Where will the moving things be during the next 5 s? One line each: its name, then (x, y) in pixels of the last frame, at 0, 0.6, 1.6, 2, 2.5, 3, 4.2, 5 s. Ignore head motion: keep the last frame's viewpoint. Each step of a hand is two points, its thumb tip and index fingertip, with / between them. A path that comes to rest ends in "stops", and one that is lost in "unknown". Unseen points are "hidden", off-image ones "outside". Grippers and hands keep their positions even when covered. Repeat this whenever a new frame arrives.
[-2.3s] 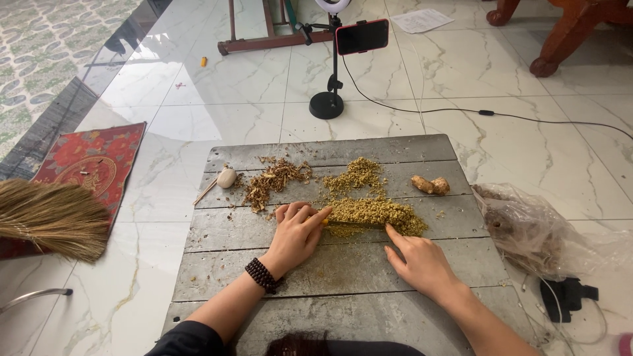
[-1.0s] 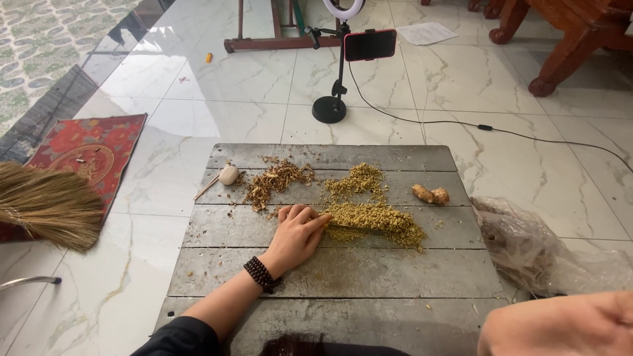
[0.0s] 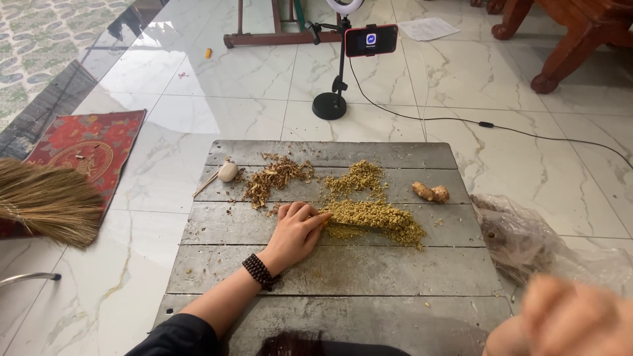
left hand: (323, 226)/(330, 216) (323, 227)/(330, 216) (323, 225)/(330, 216) (323, 224)/(330, 216) (316, 224)/(325, 220) (319, 220)/(326, 216) (309, 221)/(326, 213) (315, 221)/(326, 211)
right hand: (488, 353)/outside (457, 261)/(449, 203) (544, 240)/(559, 177) (542, 216)/(560, 162) (379, 243)/(375, 227) (369, 256)/(366, 232) (362, 278)/(363, 227) (367, 273)/(363, 227)

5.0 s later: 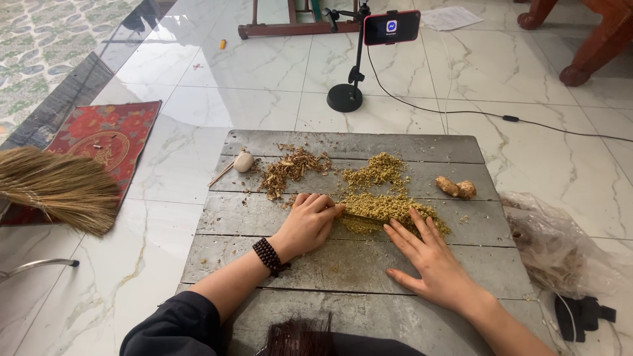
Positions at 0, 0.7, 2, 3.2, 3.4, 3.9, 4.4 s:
left hand: (332, 217)/(344, 207) (328, 215)/(344, 206) (325, 214)/(345, 206) (321, 228)/(337, 220) (324, 227)/(336, 217) (321, 225)/(336, 213) (330, 219)/(337, 211)

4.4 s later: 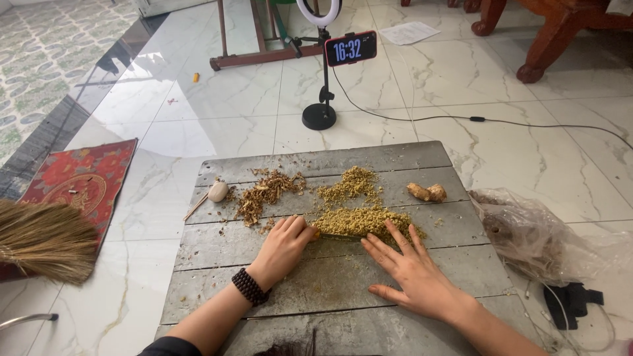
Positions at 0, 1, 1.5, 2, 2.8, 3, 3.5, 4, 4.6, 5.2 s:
left hand: (309, 239)/(315, 230) (318, 228)/(315, 230) (315, 224)/(313, 227) (317, 227)/(317, 227) (325, 223)/(324, 224) (323, 222)/(323, 224) (318, 226)/(320, 227) (323, 227)/(326, 224) (322, 232)/(328, 231) (329, 237)/(329, 237)
right hand: (369, 290)/(363, 240) (368, 295)/(361, 239) (368, 298)/(361, 241) (369, 298)/(362, 240) (374, 286)/(369, 230) (372, 291)/(367, 234) (373, 294)/(366, 236) (374, 290)/(369, 231) stops

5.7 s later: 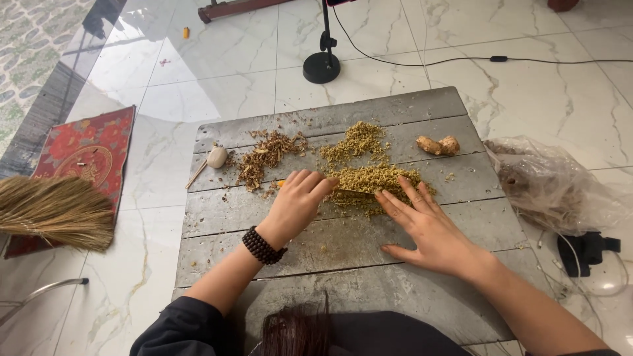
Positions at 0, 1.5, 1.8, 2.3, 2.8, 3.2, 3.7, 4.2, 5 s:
knife with yellow handle: (344, 192) (349, 195) (350, 194) (350, 190) (354, 195) (353, 195) (349, 195) (350, 193) (347, 205)
left hand: (327, 191)/(332, 189) (326, 200)/(317, 197) (326, 199)/(317, 197) (326, 196)/(319, 193) (326, 198)/(321, 195) (325, 194)/(322, 190) (321, 192)/(317, 192) (323, 193)/(320, 190) (317, 205)/(314, 205)
right hand: (381, 251)/(373, 194) (389, 221)/(386, 182) (391, 219)/(389, 179) (392, 219)/(390, 178) (404, 206)/(403, 188) (399, 198)/(404, 198) (393, 201)/(400, 201) (394, 200)/(399, 201) (398, 206)/(400, 202)

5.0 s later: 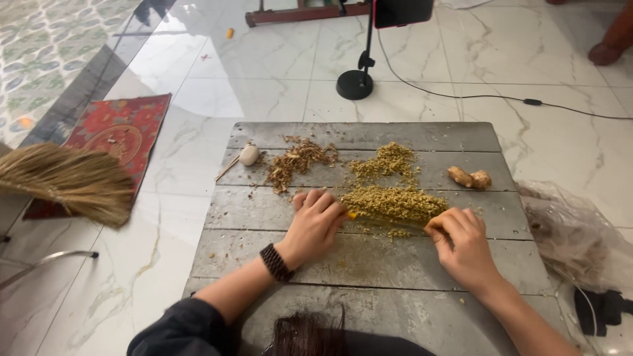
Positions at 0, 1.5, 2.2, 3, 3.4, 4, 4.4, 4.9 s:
knife with yellow handle: (376, 222) (376, 214) (375, 213) (374, 212) (375, 211) (375, 212) (376, 207) (372, 204)
left hand: (347, 216)/(343, 216) (350, 207)/(351, 204) (346, 209)/(350, 205) (342, 202)/(354, 200) (340, 208)/(354, 202) (345, 207)/(354, 202) (350, 195)/(352, 199) (350, 195)/(352, 195)
right hand: (427, 231)/(429, 228) (419, 228)/(423, 230) (416, 235)/(420, 228) (409, 247)/(419, 229) (423, 241)/(417, 226) (430, 247)/(419, 228) (417, 249)/(420, 227) (413, 251)/(417, 226)

